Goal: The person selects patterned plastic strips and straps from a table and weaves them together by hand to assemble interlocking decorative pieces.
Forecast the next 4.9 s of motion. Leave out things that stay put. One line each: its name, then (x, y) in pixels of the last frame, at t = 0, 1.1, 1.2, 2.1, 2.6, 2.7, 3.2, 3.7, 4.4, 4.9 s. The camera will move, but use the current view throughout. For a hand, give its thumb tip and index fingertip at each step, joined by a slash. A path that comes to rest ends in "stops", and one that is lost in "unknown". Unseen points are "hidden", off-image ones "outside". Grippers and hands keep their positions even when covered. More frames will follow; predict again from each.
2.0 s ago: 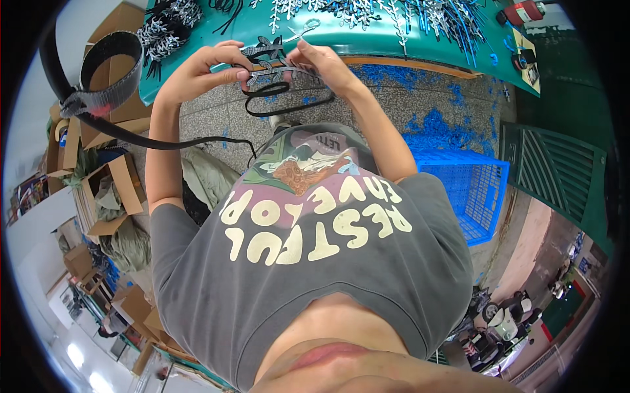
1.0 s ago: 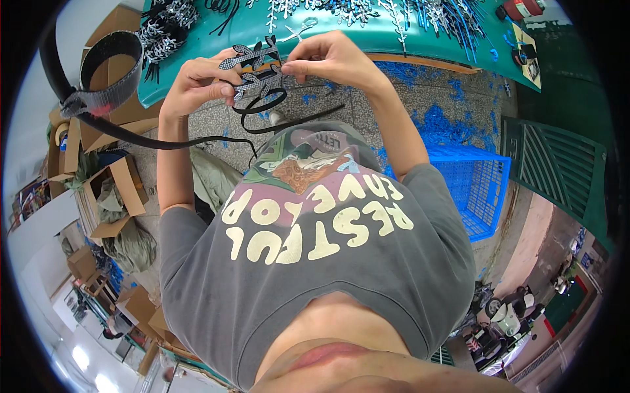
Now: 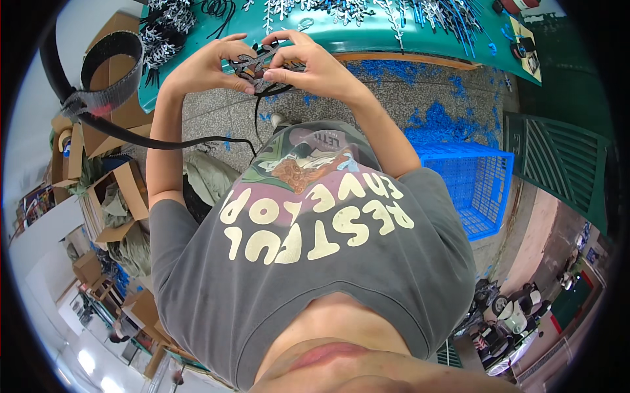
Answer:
silver leaf strip on black spiral strap: (258, 69) (250, 75) (248, 77) (253, 80) (258, 70) (260, 69) (251, 78) (253, 84) (252, 65) (249, 74)
left hand: (249, 91)/(255, 67) (240, 97)/(238, 95) (239, 101)/(235, 100) (243, 89)/(247, 68) (251, 93)/(253, 83) (252, 94)/(253, 83) (243, 103)/(244, 96) (245, 116)/(245, 104) (246, 89)/(245, 84) (243, 102)/(243, 93)
right hand: (272, 80)/(273, 71) (301, 60)/(305, 53) (297, 61)/(301, 54) (271, 93)/(271, 85) (285, 54)/(277, 44) (285, 57)/(281, 61) (296, 62)/(297, 56) (283, 68)/(282, 59) (264, 75)/(264, 63) (310, 67)/(313, 61)

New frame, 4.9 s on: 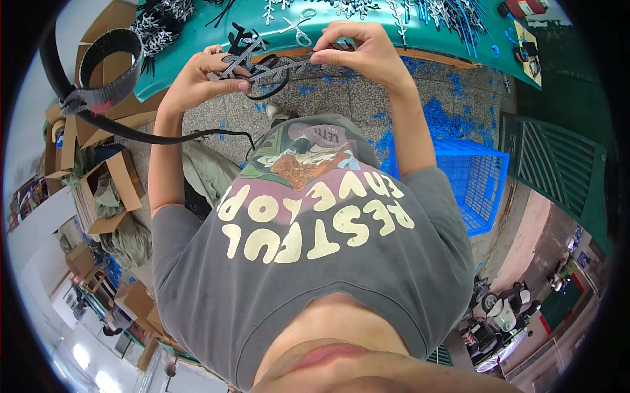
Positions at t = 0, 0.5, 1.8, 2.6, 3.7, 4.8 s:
left hand: (245, 92)/(245, 82) (238, 109)/(235, 97) (252, 93)/(254, 83) (241, 105)/(249, 83) (270, 87)/(268, 75) (252, 89)/(261, 59)
right hand: (317, 59)/(320, 54) (302, 61)/(304, 55) (311, 66)/(312, 65) (293, 76)/(290, 68) (309, 21)/(303, 29) (282, 41)/(280, 41)

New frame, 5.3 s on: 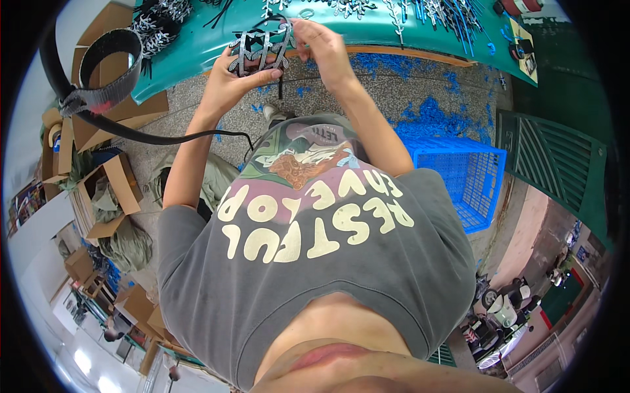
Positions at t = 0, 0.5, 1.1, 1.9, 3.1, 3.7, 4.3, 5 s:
silver leaf strip on black spiral strap: (260, 51) (263, 58) (261, 55) (260, 34) (260, 39) (263, 41) (265, 39) (266, 49)
left hand: (276, 75)/(272, 63) (277, 88)/(272, 74) (259, 90)/(261, 66) (274, 53)/(273, 45) (269, 64)/(269, 52) (272, 68)/(270, 60) (282, 55)/(280, 49) (281, 74)/(280, 67)
right hand: (292, 32)/(289, 34) (299, 29)/(300, 24) (285, 36)/(285, 33) (274, 46)/(289, 29) (289, 21)/(286, 17) (298, 22)/(293, 18) (287, 38)/(293, 34) (309, 13)/(306, 6)

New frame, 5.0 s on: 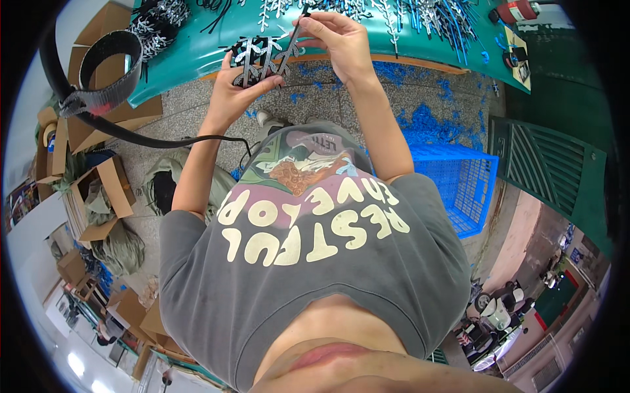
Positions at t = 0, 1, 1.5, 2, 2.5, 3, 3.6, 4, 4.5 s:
silver leaf strip on black spiral strap: (262, 59) (284, 25) outside hidden hidden hidden hidden hidden hidden
left hand: (276, 84)/(275, 76) (288, 44)/(288, 43) outside outside/(298, 4) outside outside outside outside outside
right hand: (305, 24)/(303, 16) (323, 6)/outside outside outside outside outside unknown

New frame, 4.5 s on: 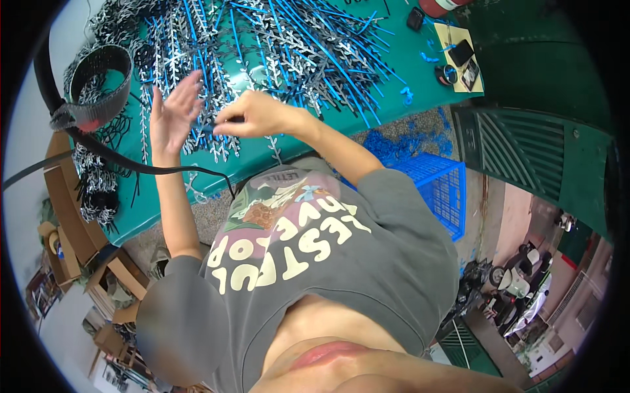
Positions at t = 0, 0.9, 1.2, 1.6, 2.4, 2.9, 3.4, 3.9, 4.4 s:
long silver and black leaf strip: (234, 103) (196, 137) (197, 134) (202, 147) (186, 140) (157, 186) (146, 208) (152, 198) (154, 196)
blue backing strip: (234, 101) (196, 135) (197, 132) (202, 145) (186, 138) (155, 185) (145, 207) (151, 197) (153, 195)
left hand: (154, 87)/(191, 75) (104, 172)/(111, 157) (107, 183)/(115, 171) (109, 180)/(124, 165) (101, 216)/(105, 205) (117, 228)/(117, 219) (125, 242)/(126, 236) (131, 236)/(130, 231) (129, 233)/(130, 228)
right hand: (219, 136)/(221, 129) (318, 74)/(317, 71) (352, 86)/(352, 84) (326, 78)/(336, 74) (312, 69)/(324, 61) (127, 221)/(125, 217) (128, 243)/(126, 242) (131, 240)/(131, 237) (132, 233)/(130, 229)

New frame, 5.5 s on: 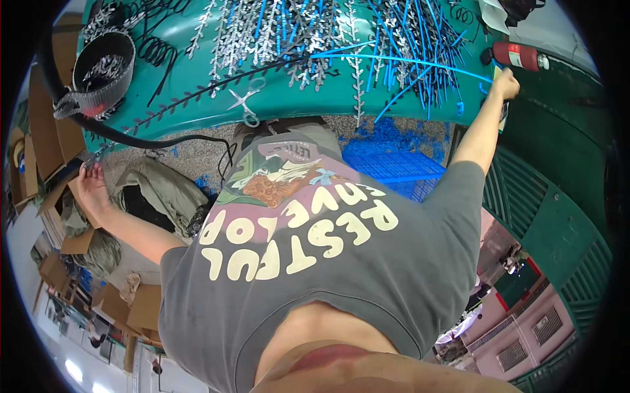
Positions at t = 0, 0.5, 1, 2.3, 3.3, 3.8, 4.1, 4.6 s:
long silver and black leaf strip: (209, 89) (212, 84) (161, 142) (218, 198) (271, 186) (254, 197) (226, 219) (225, 202)
blue backing strip: (413, 61) (355, 64) (347, 71) hidden hidden hidden hidden hidden
black spiral strap: hidden hidden hidden hidden hidden (151, 39) (184, 176) (209, 201)
left hand: (81, 174)/(84, 165) (69, 170)/(74, 156) unknown
right hand: (504, 70)/(501, 76) (309, 67)/(314, 53) (377, 70)/(380, 68) (204, 188)/(205, 182) (288, 190)/(294, 182) (268, 199)/(271, 195) (232, 211)/(233, 206) (225, 209)/(229, 203)

